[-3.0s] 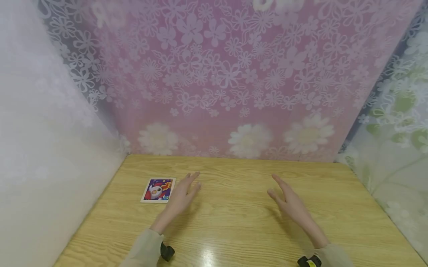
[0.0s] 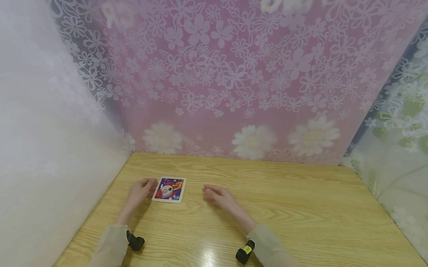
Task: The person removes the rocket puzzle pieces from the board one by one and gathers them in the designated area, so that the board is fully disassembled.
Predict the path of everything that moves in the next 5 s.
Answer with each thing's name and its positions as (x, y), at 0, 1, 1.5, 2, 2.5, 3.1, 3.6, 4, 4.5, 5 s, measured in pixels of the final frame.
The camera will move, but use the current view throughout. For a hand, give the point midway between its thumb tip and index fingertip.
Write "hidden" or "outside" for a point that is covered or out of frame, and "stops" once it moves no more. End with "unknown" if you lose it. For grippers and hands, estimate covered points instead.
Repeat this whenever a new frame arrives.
wooden rocket puzzle board: (169, 190) (180, 190) (183, 191) (186, 193) (190, 194) (194, 194) (198, 195) (201, 195) (205, 195) (209, 196)
purple and orange puzzle piece: (178, 184) (189, 184) (192, 185) (195, 187) (199, 188) (202, 188) (206, 188) (209, 188) (214, 189) (217, 189)
purple and red puzzle piece: (171, 183) (182, 184) (184, 184) (188, 187) (191, 187) (195, 187) (199, 187) (201, 187) (206, 188) (210, 189)
left hand: (160, 180) (170, 180) (173, 181) (176, 183) (180, 185) (184, 185) (188, 186) (192, 187) (195, 187) (198, 187)
right hand: (210, 187) (206, 186) (206, 187) (210, 189) (214, 189) (217, 189) (222, 189) (225, 190) (229, 190) (233, 190)

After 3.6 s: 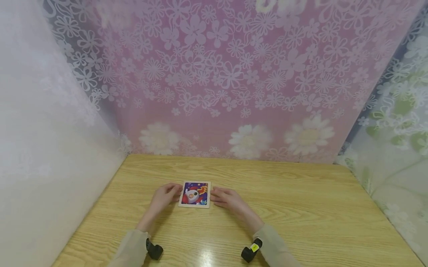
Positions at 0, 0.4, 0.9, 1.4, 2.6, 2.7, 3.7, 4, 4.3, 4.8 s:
wooden rocket puzzle board: (195, 194) (198, 194) (202, 195) (206, 196) (221, 198) (222, 198) (235, 202) (236, 204) (236, 206) (237, 209)
purple and orange puzzle piece: (203, 188) (206, 188) (211, 189) (214, 189) (228, 191) (230, 191) (241, 195) (243, 197) (243, 198) (244, 202)
purple and red puzzle piece: (196, 187) (198, 187) (203, 188) (207, 188) (221, 190) (222, 190) (233, 194) (235, 196) (235, 197) (235, 201)
left hand: (185, 186) (189, 187) (192, 187) (195, 187) (209, 189) (210, 189) (222, 193) (223, 195) (223, 197) (223, 199)
right hand: (219, 189) (222, 189) (226, 190) (230, 189) (245, 191) (246, 192) (260, 195) (261, 196) (262, 198) (262, 201)

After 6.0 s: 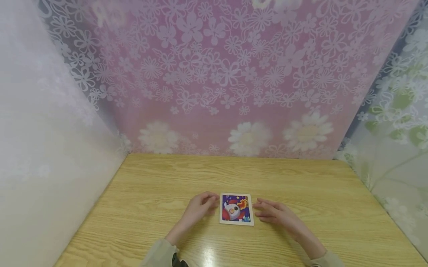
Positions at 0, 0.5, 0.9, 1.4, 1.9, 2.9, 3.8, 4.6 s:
left hand: (222, 197) (238, 206) (246, 216) stops
right hand: (264, 200) (262, 190) (255, 185) (250, 189) (250, 192) (246, 196) (245, 194) (249, 188)

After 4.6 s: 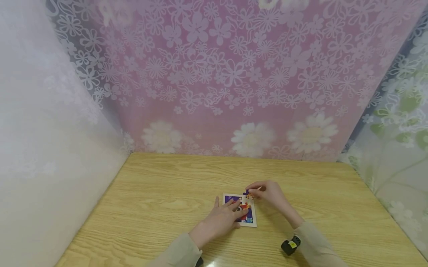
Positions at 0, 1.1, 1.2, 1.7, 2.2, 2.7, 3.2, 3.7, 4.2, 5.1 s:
purple and orange puzzle piece: (249, 194) (282, 189) (287, 189) (306, 190) (312, 196) (314, 198) (314, 196) stops
right hand: (252, 189) (285, 184) (290, 184) (309, 185) (315, 190) (317, 195) (317, 192) (316, 190) (316, 181) (297, 174)

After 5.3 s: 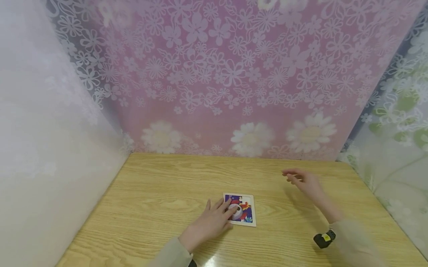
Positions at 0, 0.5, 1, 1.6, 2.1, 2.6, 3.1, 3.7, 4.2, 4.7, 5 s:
purple and red puzzle piece: (238, 200) (238, 200) (238, 200) (238, 200) (238, 200) (238, 200) (237, 199) (236, 199) (236, 199) (236, 197) (237, 189)
right hand: (289, 173) (270, 176) (254, 185) (246, 195) (244, 196) (243, 196) (242, 200) (243, 199) (242, 199) (240, 194) (242, 186)

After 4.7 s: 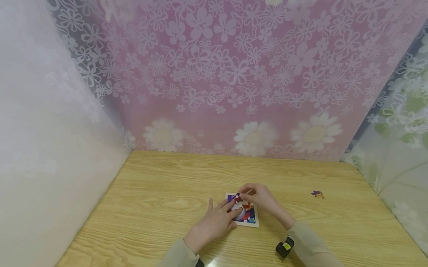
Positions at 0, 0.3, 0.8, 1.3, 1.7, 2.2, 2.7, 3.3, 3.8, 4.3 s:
purple and red puzzle piece: (239, 198) (241, 190) (246, 185) (252, 185) (264, 184) (282, 183) (297, 185) (299, 190) stops
right hand: (243, 194) (246, 186) (249, 181) (256, 180) (267, 178) (286, 177) (300, 179) (302, 188) (302, 190) (302, 185)

